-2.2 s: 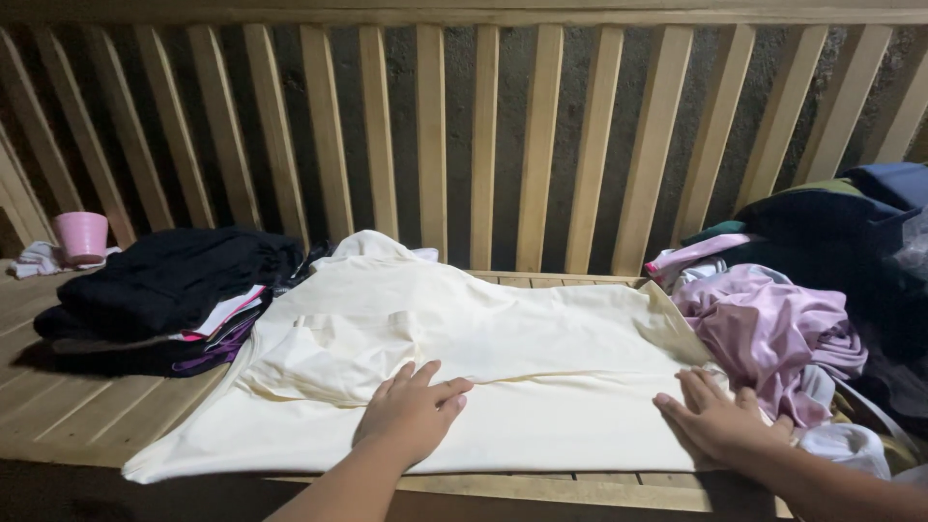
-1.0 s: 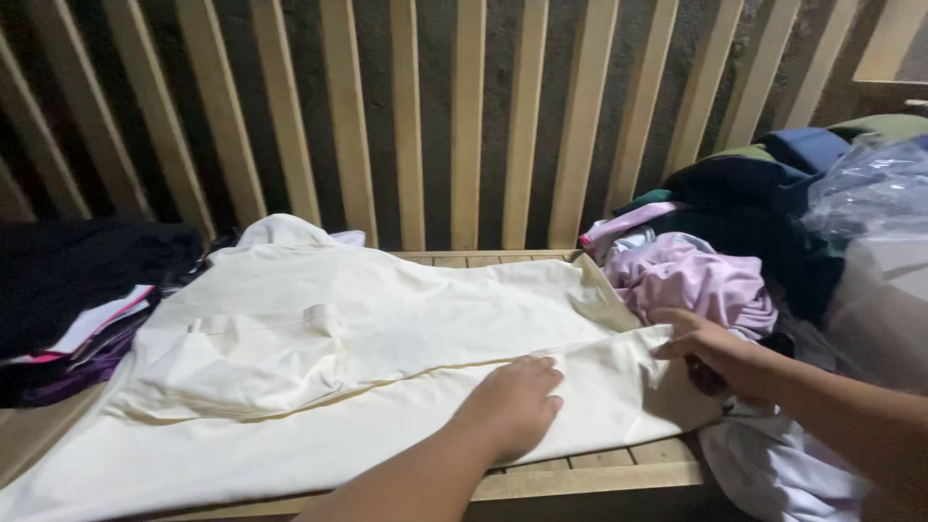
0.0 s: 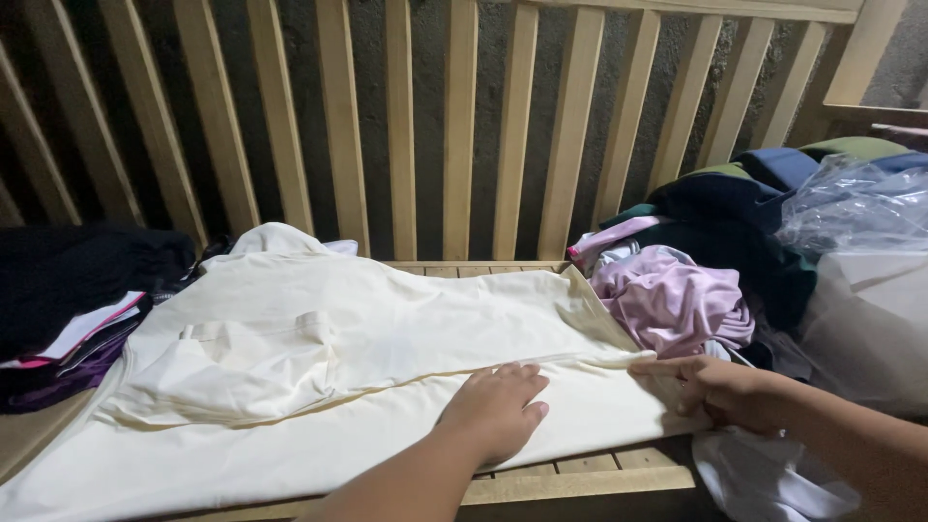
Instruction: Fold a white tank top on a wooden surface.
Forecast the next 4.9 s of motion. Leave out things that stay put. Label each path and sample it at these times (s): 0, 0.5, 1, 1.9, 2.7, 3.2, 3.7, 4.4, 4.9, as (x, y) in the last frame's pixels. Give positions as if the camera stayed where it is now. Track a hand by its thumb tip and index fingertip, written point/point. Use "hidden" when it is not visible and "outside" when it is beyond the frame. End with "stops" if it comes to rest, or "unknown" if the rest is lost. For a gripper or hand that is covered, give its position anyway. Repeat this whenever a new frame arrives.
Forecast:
left hand: (542, 407)/(542, 379) (547, 409)/(543, 375) (543, 410)/(543, 378) (395, 429)/(403, 393) (358, 440)/(368, 402) (228, 448)/(251, 411) (172, 356)/(162, 368) (228, 333)/(213, 323) (216, 270)/(213, 269)
right hand: (686, 413)/(638, 373) (681, 428)/(633, 358) (571, 398)/(564, 352) (552, 407)/(557, 365) (369, 448)/(382, 389) (371, 447)/(379, 391) (359, 393)/(376, 384) (352, 329)/(352, 316) (338, 301)/(339, 299)

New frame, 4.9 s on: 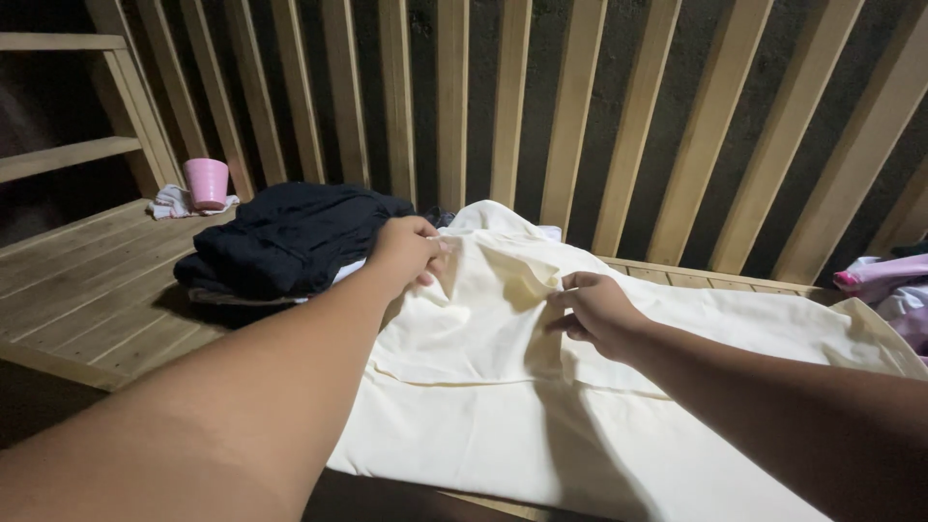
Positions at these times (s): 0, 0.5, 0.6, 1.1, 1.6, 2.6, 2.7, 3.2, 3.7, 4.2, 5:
left hand: (445, 245)/(441, 243) (443, 245)/(443, 244) (444, 248)/(441, 246) (405, 336)/(408, 327) (403, 393)/(403, 406) (394, 351)/(399, 334) (391, 353)/(399, 334) (379, 385)/(415, 347) (375, 377)/(409, 351) (474, 376)/(477, 369) (448, 374)/(423, 339)
right hand: (553, 297)/(552, 294) (499, 381)/(488, 354) (480, 413)/(465, 385) (473, 433)/(467, 378) (537, 370)/(529, 366) (524, 377)/(509, 366) (520, 380)/(511, 368) (537, 417)/(514, 371) (537, 437)/(507, 381) (508, 450)/(515, 386) (501, 464)/(535, 379)

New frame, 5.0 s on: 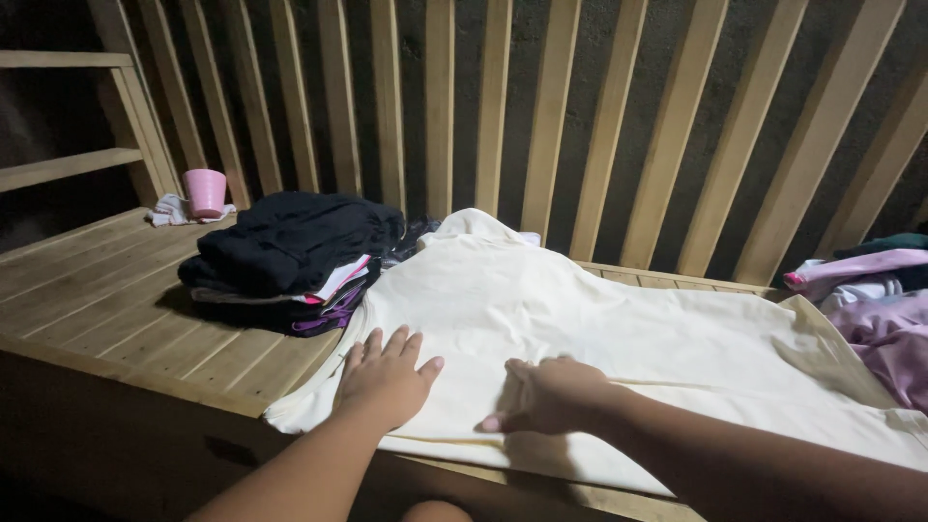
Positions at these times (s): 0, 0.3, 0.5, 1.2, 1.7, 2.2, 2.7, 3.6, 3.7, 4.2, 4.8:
cream white shirt: (566, 355) (566, 359) (575, 359) (581, 364) (580, 363) (578, 365) (583, 369) (574, 367) (573, 371) (573, 372) (576, 342)
left hand: (438, 361)/(415, 330) (432, 356)/(413, 329) (430, 351)/(408, 326) (364, 358)/(337, 327) (359, 350)/(323, 336) (364, 348)/(325, 334) (384, 339)/(356, 304) (449, 218)/(420, 222) (453, 210)/(427, 223) (472, 204)/(455, 213) (469, 148)/(470, 151)
right hand: (485, 437)/(517, 365) (575, 400)/(587, 363) (615, 397)/(633, 364) (875, 450)/(927, 451) (890, 442)/outside (896, 455)/outside (844, 433)/(915, 403) (764, 328)/(788, 299) (764, 314)/(793, 291) (762, 284)/(766, 304) (766, 308)/(751, 301)

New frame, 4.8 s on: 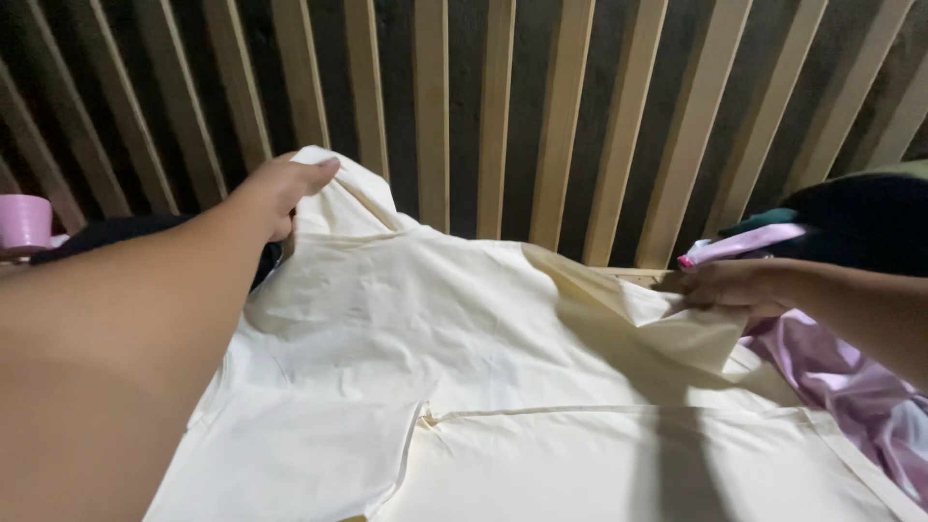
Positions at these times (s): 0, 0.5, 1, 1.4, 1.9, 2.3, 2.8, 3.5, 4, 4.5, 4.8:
cream white shirt: (486, 370) (481, 378) (492, 433) (512, 443) (505, 433) (497, 430) (501, 430) (502, 440) (499, 427) (515, 430) (510, 438)
left hand: (336, 160)/(340, 162) (308, 201)/(323, 188) (287, 351)/(336, 294) (281, 440)/(291, 438) (258, 358)/(231, 381) (228, 316)/(230, 343) (262, 322)/(261, 336) (271, 348)/(267, 358) (255, 327)/(244, 353) (256, 324)/(237, 335) (258, 312)/(239, 336)
right hand: (673, 306)/(659, 298) (746, 290)/(755, 283) (783, 348)/(763, 325) (781, 412)/(781, 425) (773, 391)/(782, 407) (720, 371)/(742, 344) (746, 359)/(738, 356) (730, 365)/(762, 363) (802, 350)/(821, 369) unknown

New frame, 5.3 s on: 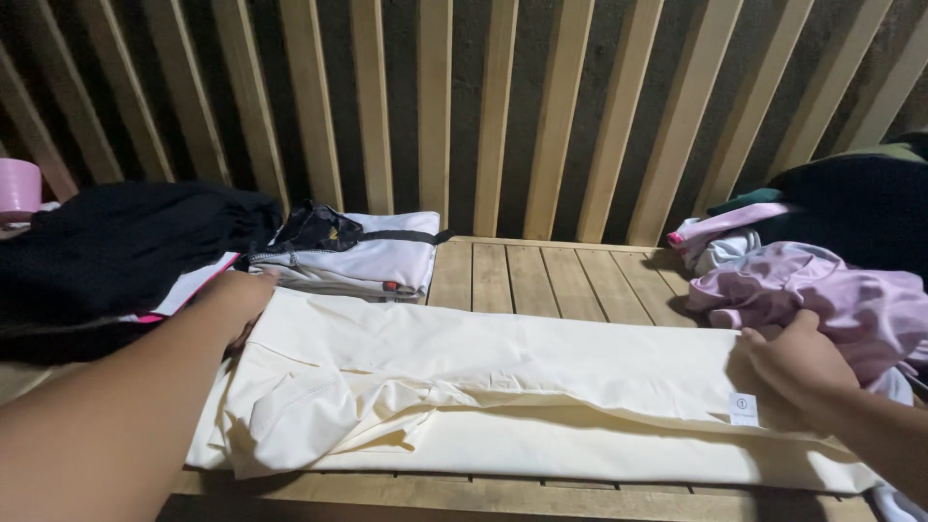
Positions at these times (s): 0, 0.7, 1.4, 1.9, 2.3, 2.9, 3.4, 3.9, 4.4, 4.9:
cream white shirt: (508, 394) (509, 389) (512, 393) (507, 390) (507, 392) (509, 393) (510, 389) (511, 385) (492, 380) (500, 385)
left hand: (277, 273)/(264, 296) (262, 290)/(254, 291) (284, 296)/(249, 299) (269, 314)/(249, 303) (272, 300)/(265, 302) (256, 302)/(222, 301) (270, 285)/(270, 283) (270, 304)/(275, 299) (404, 300)/(391, 283) (532, 336)/(521, 318)
right hand: (747, 331)/(799, 332) (759, 339)/(764, 338) (765, 337)/(785, 321) (762, 339)/(737, 325) (751, 344)/(747, 322) (752, 342)/(753, 308) (764, 319)/(750, 301) (762, 325)/(744, 311) (566, 305)/(578, 280) (540, 349)/(537, 319)

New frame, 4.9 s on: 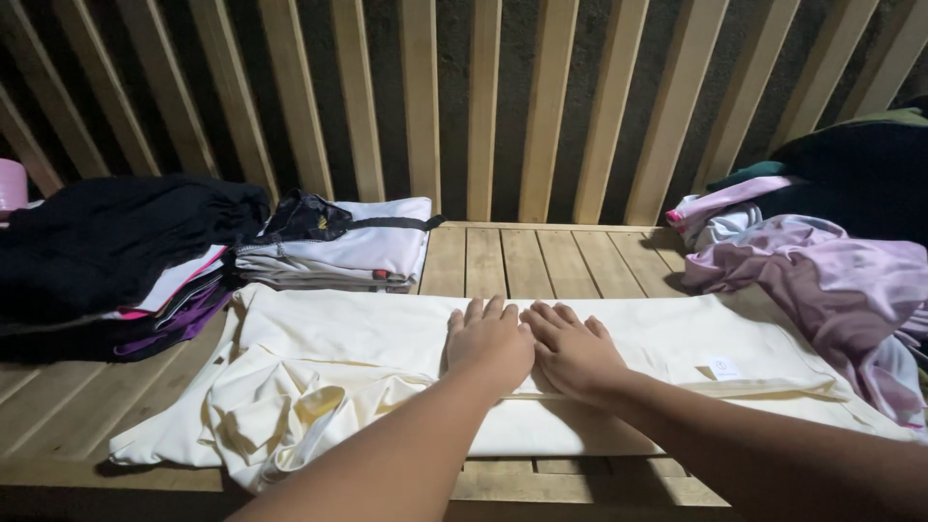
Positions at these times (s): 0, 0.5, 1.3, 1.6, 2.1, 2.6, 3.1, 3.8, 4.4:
cream white shirt: (493, 377) (493, 378) (487, 376) (485, 376) (484, 374) (497, 371) (488, 355) (484, 354) (497, 370)
left hand: (523, 326)/(513, 307) (484, 324)/(475, 299) (371, 319)/(354, 292) (341, 310)/(299, 290) (315, 303)/(259, 289) (270, 327)/(274, 308) (250, 366)/(264, 359) (290, 392)/(305, 384) (285, 353)/(294, 327)
right hand: (532, 339)/(529, 308) (563, 334)/(559, 307) (664, 331)/(676, 304) (664, 329)/(686, 302) (663, 327)/(690, 301) (620, 327)/(637, 324) (324, 396)/(301, 370) (300, 403)/(323, 420) (424, 317)/(391, 314)

